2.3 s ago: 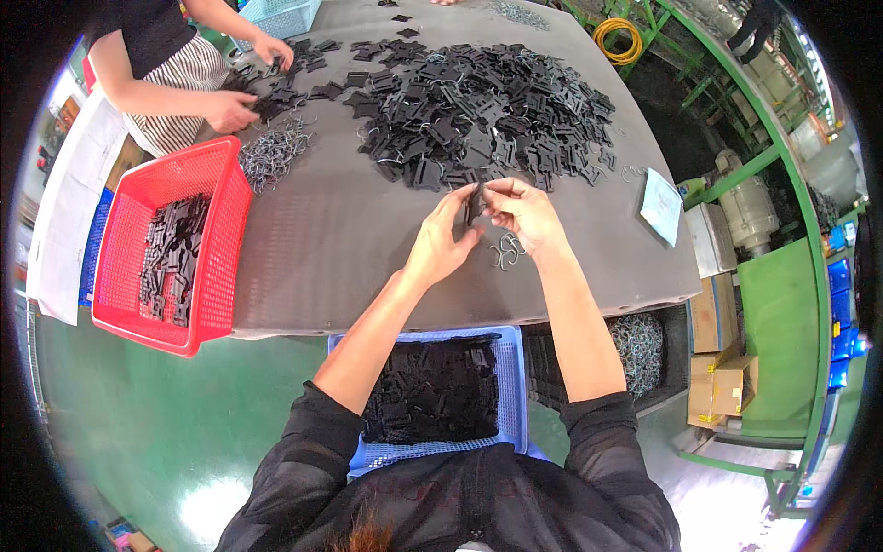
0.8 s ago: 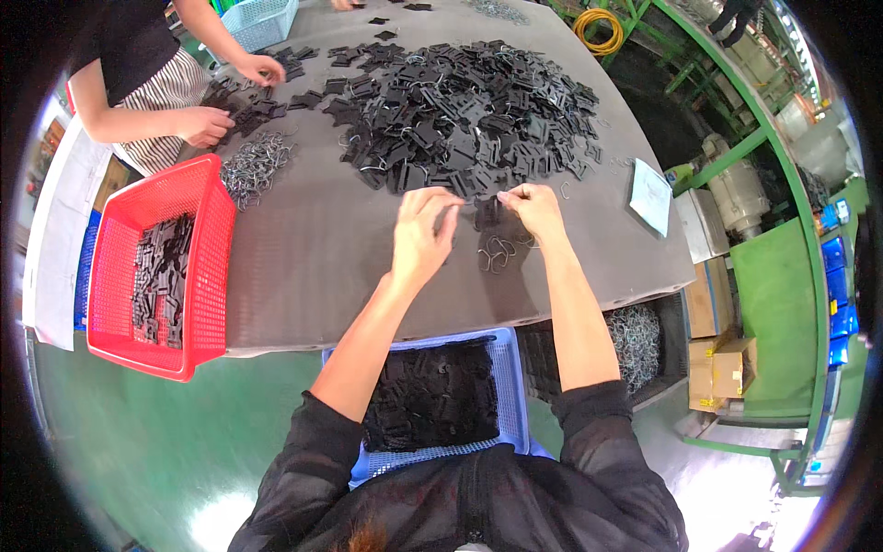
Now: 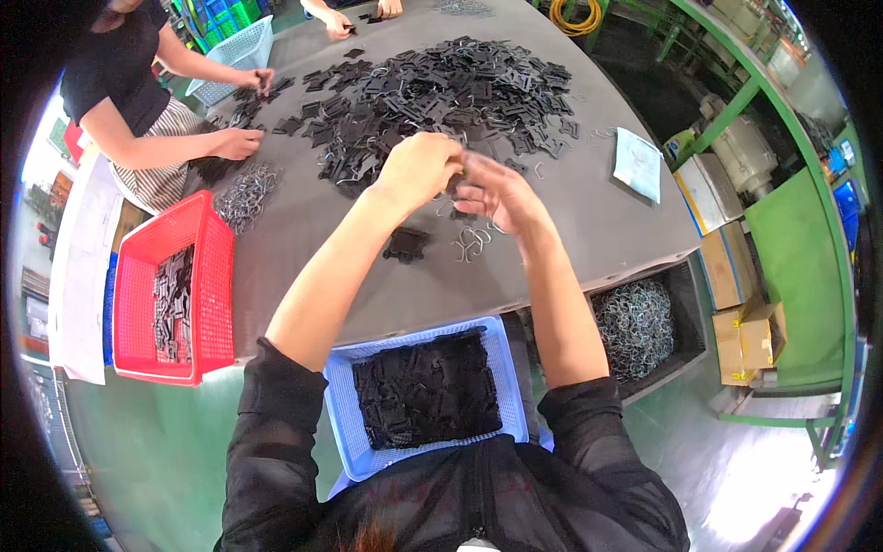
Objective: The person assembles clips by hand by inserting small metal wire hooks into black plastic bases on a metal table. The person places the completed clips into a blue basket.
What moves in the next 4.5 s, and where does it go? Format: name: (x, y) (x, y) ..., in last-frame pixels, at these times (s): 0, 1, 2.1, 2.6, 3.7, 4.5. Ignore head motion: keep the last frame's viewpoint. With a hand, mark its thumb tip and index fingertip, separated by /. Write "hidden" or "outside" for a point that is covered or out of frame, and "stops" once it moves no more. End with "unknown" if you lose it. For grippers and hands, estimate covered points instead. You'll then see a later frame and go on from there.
left hand: (455, 163)/(453, 158) (394, 183)/(397, 168) (403, 182)/(399, 177) (391, 224)/(379, 218) (397, 204)/(402, 200) (395, 204)/(399, 194)
right hand: (478, 154)/(458, 157) (461, 165)/(464, 161) (464, 195)/(461, 188) (455, 227)/(455, 191) (439, 242)/(439, 228) (417, 215)/(420, 202)

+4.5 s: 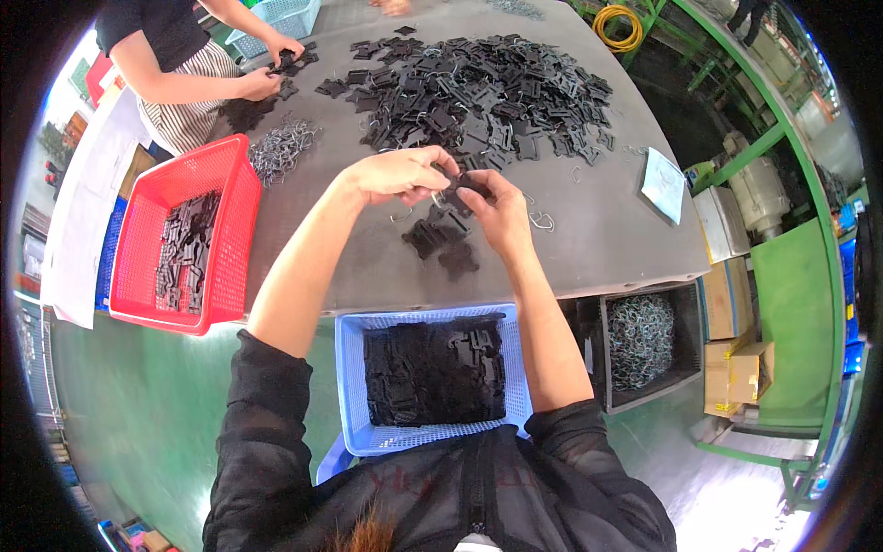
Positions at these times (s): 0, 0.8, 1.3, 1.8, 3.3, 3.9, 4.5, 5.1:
bunch of black plastic bases: (441, 232) (427, 337) hidden hidden hidden hidden hidden hidden
bunch of metal wire hooks: (512, 229) (512, 229) (540, 211) (528, 226) hidden hidden hidden hidden
tangle of black bases and hooks: hidden hidden hidden hidden (419, 133) (434, 170) (392, 174) (396, 190)
left hand: (443, 178)/(446, 170) (409, 284)/(406, 277) (451, 233)/(437, 195) (482, 216)/(462, 179) (448, 135)/(440, 110) (422, 206)/(426, 187) (351, 129)/(374, 121) (367, 181)/(367, 167)
right hand: (460, 193)/(464, 181) (447, 304)/(445, 282) (495, 216)/(496, 191) (524, 197)/(518, 174) (656, 295)/(667, 279) (488, 179)/(484, 161) (438, 172)/(433, 153) (462, 174)/(465, 166)

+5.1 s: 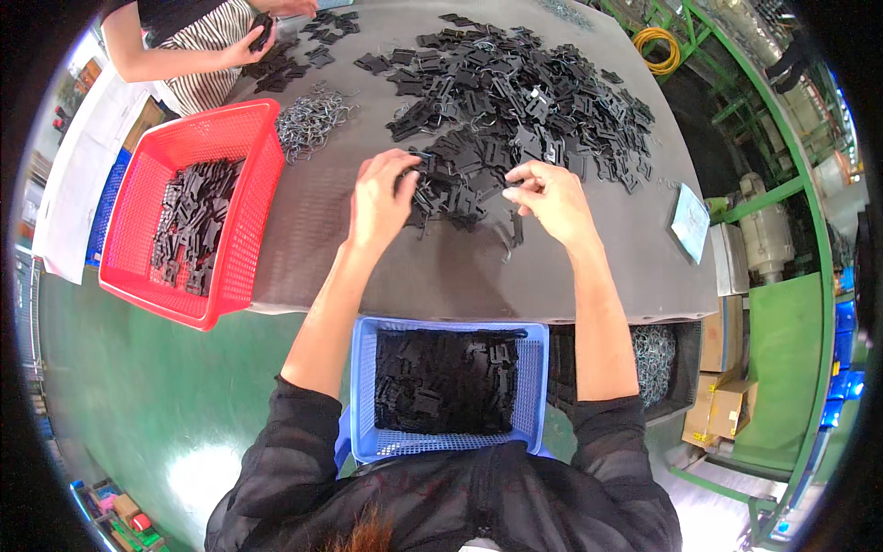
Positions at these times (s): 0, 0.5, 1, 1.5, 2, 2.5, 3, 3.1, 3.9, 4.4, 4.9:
tangle of black bases and hooks: (444, 190) (444, 203) (444, 195) (434, 191) (425, 188) stops
black plastic clip base: hidden hidden hidden hidden (590, 219) (586, 243) (578, 265) stops
left hand: (410, 174)/(413, 159) (453, 188)/(455, 181) (462, 148)/(466, 145) (484, 153)/(491, 129) (490, 204)/(492, 193) (534, 223)/(551, 205) (487, 192)/(493, 173) (469, 204)/(468, 187) (474, 205)/(474, 191) (507, 177)/(506, 169) (459, 212)/(460, 200)
right hand: (515, 185)/(518, 177) (573, 178)/(567, 175) (535, 197)/(536, 186) (527, 187)/(531, 178) (573, 218)/(573, 211) (587, 234)/(576, 227) (581, 229)/(585, 215) (547, 230)/(551, 213) (593, 203)/(596, 192) (572, 215)/(569, 215) (569, 230)/(570, 227)

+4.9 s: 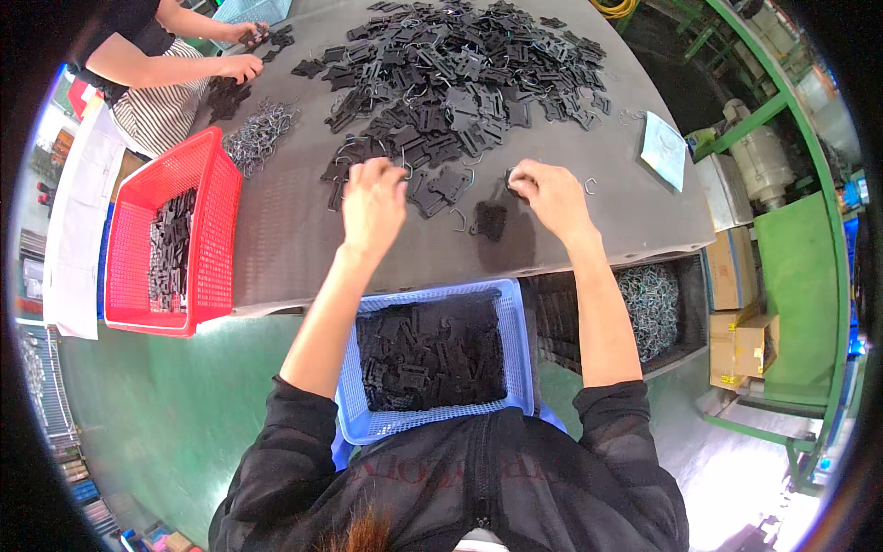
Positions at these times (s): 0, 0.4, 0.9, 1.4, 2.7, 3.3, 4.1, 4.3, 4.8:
left hand: (403, 183)/(402, 172) (457, 188)/(447, 172) (439, 227)/(438, 215) (414, 289)/(409, 278) (438, 176)/(437, 165) (467, 179)/(452, 144) (445, 215)/(442, 195) (452, 213)/(449, 190) (486, 263)/(490, 229)
right hand: (519, 177)/(520, 174) (544, 178)/(544, 170) (508, 217)/(512, 194) (462, 307)/(464, 283) (487, 186)/(488, 165) (498, 200)/(508, 170) (549, 182)/(552, 161) (619, 205)/(627, 188) (594, 211)/(596, 185)

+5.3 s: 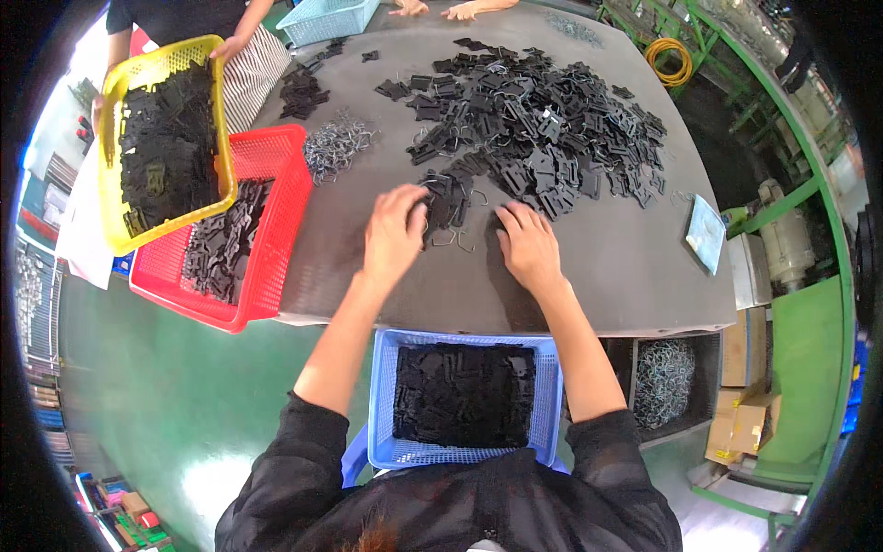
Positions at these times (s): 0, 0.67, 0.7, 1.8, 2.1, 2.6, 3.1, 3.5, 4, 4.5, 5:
tangle of black bases and hooks: (444, 200) (438, 192) (444, 175) (421, 228) (425, 225) (426, 227) hidden hidden hidden hidden hidden
left hand: (422, 208)/(423, 192) (425, 161)/(418, 158) (430, 162)/(422, 158) (442, 179)/(443, 177) (447, 175)/(446, 173) (449, 166)/(454, 165) (494, 174)/(495, 166) (478, 136)/(481, 137) (479, 146)/(483, 150) (426, 177)/(426, 164) (416, 196)/(415, 192)
right hand: (496, 234)/(499, 210) (458, 171)/(469, 169) (465, 168)/(475, 167) (584, 214)/(580, 200) (595, 230)/(588, 215) (583, 219)/(582, 204) (587, 221)/(583, 213) (585, 225)/(582, 217) (584, 214)/(579, 212) (476, 192)/(471, 184) (533, 174)/(532, 165)

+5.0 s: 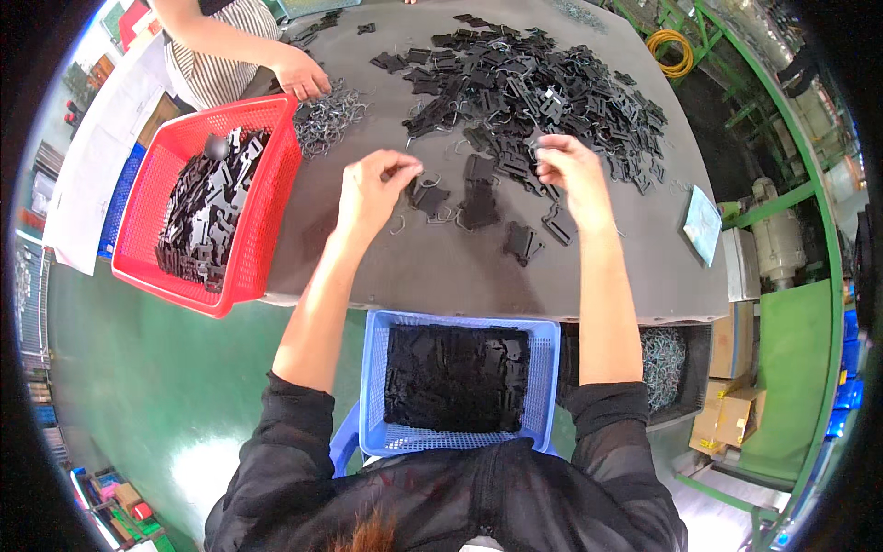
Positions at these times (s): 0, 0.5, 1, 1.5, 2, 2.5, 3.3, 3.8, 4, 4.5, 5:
black plastic clip base: (521, 243) (521, 243) (521, 243) (521, 243) (521, 243) (521, 243) (507, 304) hidden hidden hidden hidden
bunch of metal wire hooks: hidden hidden hidden hidden hidden (373, 213) (373, 213) (368, 180) (422, 174) (481, 234) (488, 251)
left hand: (416, 170)/(414, 167) (467, 158)/(464, 151) (462, 224)/(457, 214) (422, 232)/(421, 221) (421, 238)/(414, 231) (459, 206)/(459, 189) (487, 298)/(498, 263) (405, 180)/(378, 143) (460, 175)/(442, 139) (504, 236)/(512, 206) (469, 182)/(471, 150)
right hand: (537, 154)/(536, 145) (505, 205)/(507, 188) (465, 191)/(456, 167) (422, 204)/(438, 180) (427, 216)/(431, 181) (501, 210)/(505, 200) (499, 297)/(508, 264) (601, 219)/(622, 201) (559, 228)/(575, 201) (517, 230)/(529, 203) (496, 165)/(492, 163)

